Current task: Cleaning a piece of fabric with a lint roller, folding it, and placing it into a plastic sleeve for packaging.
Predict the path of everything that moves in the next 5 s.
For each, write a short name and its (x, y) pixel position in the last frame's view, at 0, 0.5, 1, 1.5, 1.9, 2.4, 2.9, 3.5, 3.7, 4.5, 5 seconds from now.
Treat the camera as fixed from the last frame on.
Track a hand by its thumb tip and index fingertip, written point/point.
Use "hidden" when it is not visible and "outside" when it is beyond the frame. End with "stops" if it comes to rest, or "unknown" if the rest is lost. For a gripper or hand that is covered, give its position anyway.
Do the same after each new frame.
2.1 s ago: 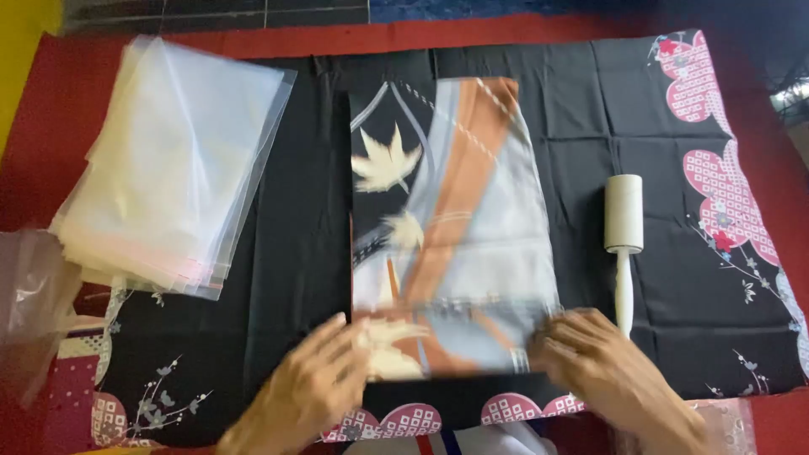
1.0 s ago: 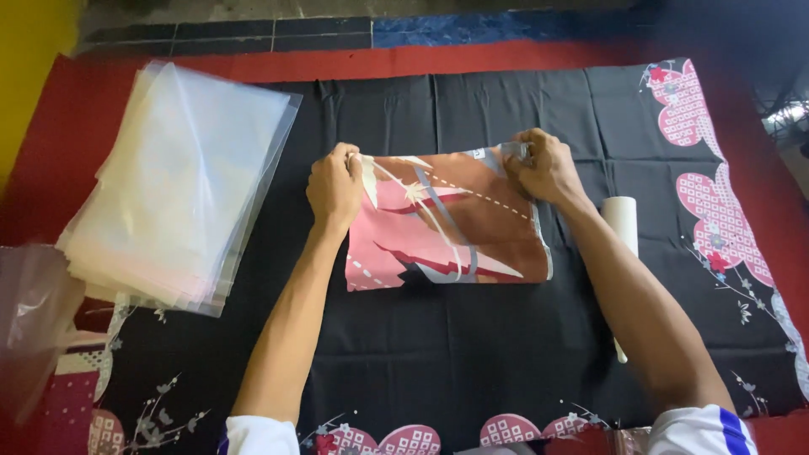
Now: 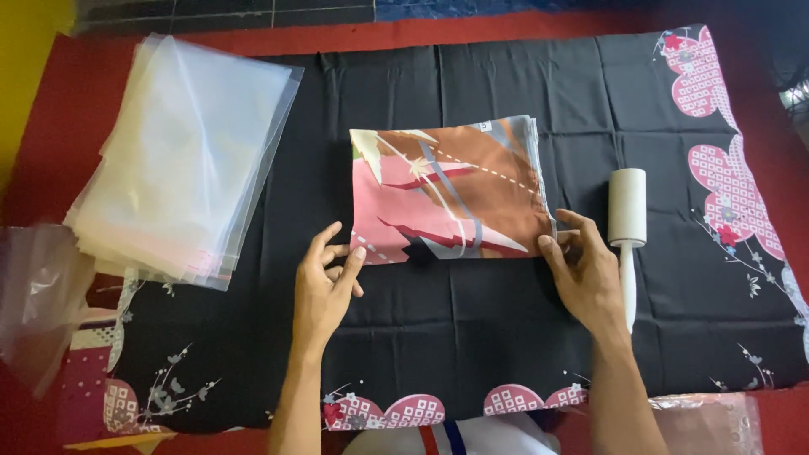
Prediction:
white lint roller: (627, 233) (627, 233) (627, 233) (627, 233) (627, 233) (627, 233) (622, 233) (421, 264) (470, 247) (481, 255) (453, 272)
left hand: (358, 251)/(338, 223) (361, 262)/(342, 233) (416, 215)/(412, 175) (404, 206)/(367, 167) (420, 173)/(409, 133) (405, 179)/(385, 135) (394, 219)/(382, 173) (385, 229)/(373, 184) (382, 226)/(371, 183) (378, 227)/(370, 183) (377, 231)/(370, 188)
right hand: (545, 241)/(557, 215) (541, 251)/(558, 218) (422, 214)/(428, 170) (504, 174)/(543, 148) (444, 167)/(448, 131) (558, 161)/(574, 124) (609, 267)/(623, 283) (429, 303)/(434, 284) (472, 284)/(483, 275) (489, 292)/(493, 278) (462, 305)/(466, 298)

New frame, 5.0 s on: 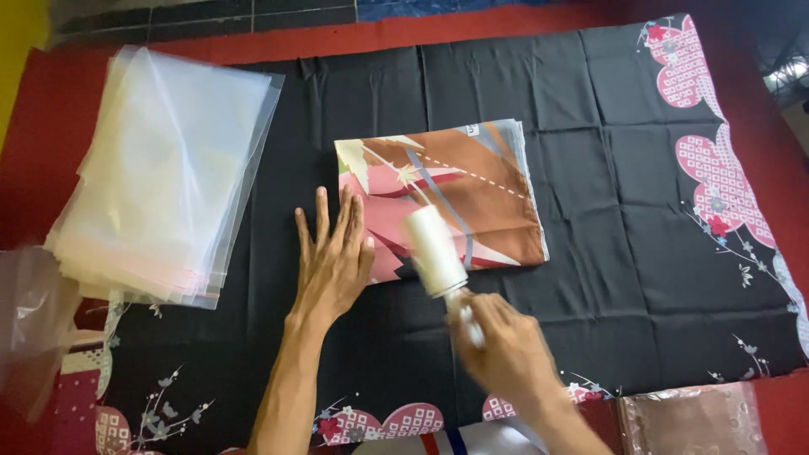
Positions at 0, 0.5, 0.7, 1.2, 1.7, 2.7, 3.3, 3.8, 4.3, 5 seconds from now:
white lint roller: (446, 279) (557, 239) (475, 217) (538, 196) (467, 179) (516, 147) (434, 230) (532, 224) (443, 222) (429, 183)
left hand: (367, 240)/(358, 196) (365, 240)/(356, 196) (382, 218)/(374, 168) (389, 215)/(377, 171) (390, 187)/(377, 142) (379, 179)/(370, 141) (374, 200)/(389, 158) (384, 217)/(371, 175) (393, 215)/(379, 169) (387, 186)/(374, 142)
right hand: (457, 313)/(460, 305) (554, 274)/(564, 268) (476, 260)/(485, 245) (536, 222)/(549, 223) (484, 219)/(478, 197) (514, 180)/(529, 176) (443, 269)/(444, 248) (532, 255)/(539, 249) (451, 252)/(452, 240) (441, 216)/(444, 202)

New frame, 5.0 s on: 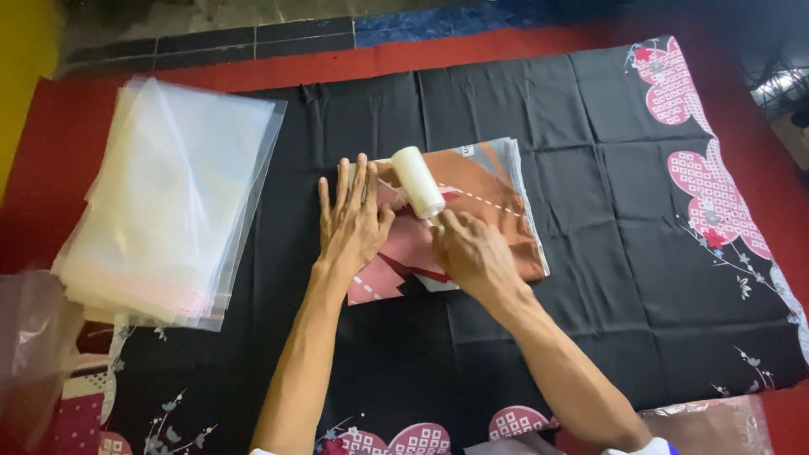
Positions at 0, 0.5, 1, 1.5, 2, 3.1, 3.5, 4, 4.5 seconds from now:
white lint roller: (427, 205) (442, 228) (386, 312) (467, 289) (470, 292) (512, 222) (420, 201) (525, 173) (361, 217)
left hand: (386, 208)/(374, 166) (347, 192)/(352, 162) (340, 189)/(340, 159) (391, 290)/(368, 215) (394, 285)/(363, 212) (394, 264)/(362, 201) (380, 220)/(367, 172) (373, 208)/(361, 167) (243, 180)/(283, 156)
right hand: (440, 236)/(443, 222) (465, 261)/(463, 245) (414, 348)/(407, 322) (479, 326)/(481, 305) (478, 330)/(482, 309) (516, 257)/(524, 247) (437, 245)/(429, 234) (523, 198)/(535, 199) (371, 254)/(379, 240)

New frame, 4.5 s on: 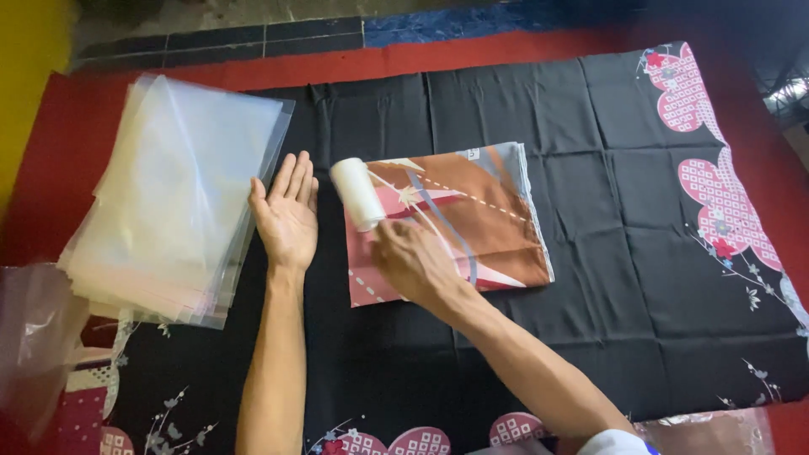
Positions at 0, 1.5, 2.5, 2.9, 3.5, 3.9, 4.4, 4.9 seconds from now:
folded patterned fabric: (446, 224) (445, 223) (444, 224) (445, 224) (447, 229) (476, 146) (458, 153) (443, 234)
white lint roller: (368, 217) (494, 273) (626, 258) stops
left hand: (251, 177)/(291, 154) (371, 203)/(360, 167) (420, 312)/(419, 281) (380, 288)/(341, 276) (380, 273)/(354, 252) (331, 150)/(330, 136) (352, 182)/(351, 179) (389, 329)/(395, 315)
right hand: (377, 254)/(385, 240) (499, 311)/(504, 294) (538, 265)/(525, 238) (374, 173)/(368, 146) (409, 180)/(431, 173) (569, 78)/(623, 61) (576, 186)/(585, 157) (623, 298)/(634, 311)

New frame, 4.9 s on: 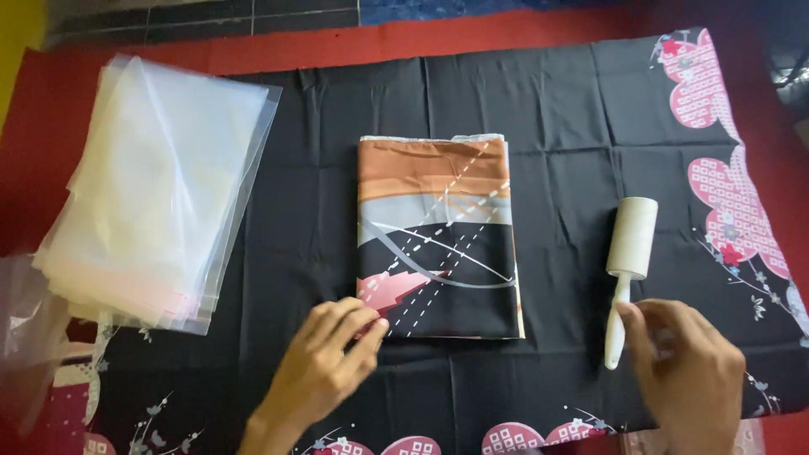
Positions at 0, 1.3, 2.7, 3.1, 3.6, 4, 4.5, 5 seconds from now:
white lint roller: (627, 264) (520, 211) (458, 142) (403, 248) (466, 208) (486, 195) (495, 267) (527, 154)
left hand: (378, 337)/(384, 322) (487, 434)/(481, 333) (460, 427)/(430, 326) (446, 426)/(417, 327) (481, 422)/(457, 324) (497, 425)/(486, 328) (523, 437)/(513, 336) (527, 445)/(518, 343)
right hand: (624, 307)/(635, 320) (548, 228)/(545, 215) (485, 162)/(485, 143) (437, 256)/(428, 241) (499, 227)/(494, 205) (515, 212)/(509, 192) (530, 282)/(518, 261) (552, 171)/(548, 158)

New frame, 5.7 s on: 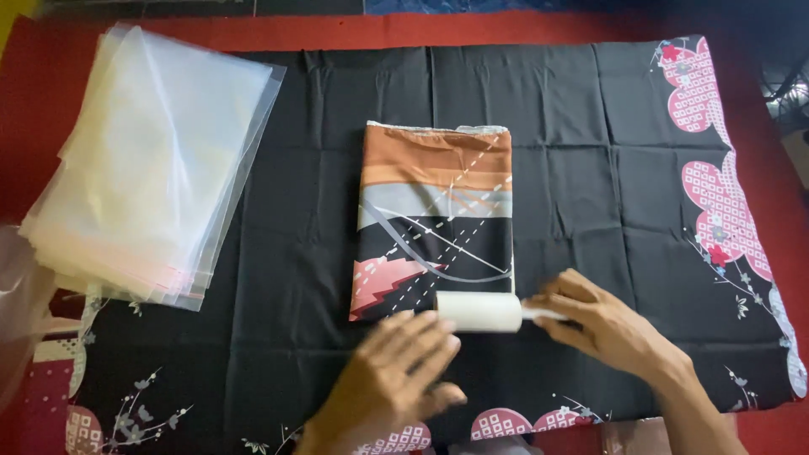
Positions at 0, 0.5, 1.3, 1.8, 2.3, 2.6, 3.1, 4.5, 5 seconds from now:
folded patterned fabric: (435, 222) (435, 221) (436, 221) (434, 222) (434, 222) (434, 222) (435, 220) (435, 226) (439, 258)
white lint roller: (507, 312) (489, 235) (422, 229) (404, 202) (445, 239) (451, 295) (490, 315) (609, 248) (609, 248)
left hand: (468, 394)/(455, 345) (383, 336)/(378, 314) (393, 339)/(386, 316) (347, 328)/(338, 299) (318, 293)/(313, 269) (328, 297)/(323, 271) (356, 297)/(341, 272) (365, 298)/(353, 321) (109, 311)/(127, 247)
right hand: (541, 323)/(522, 308) (520, 248)/(508, 233) (456, 240)/(446, 221) (439, 217)/(428, 201) (478, 257)/(467, 234) (488, 303)/(469, 286) (527, 324)/(505, 308) (494, 298)/(533, 243) (549, 311)/(577, 258)

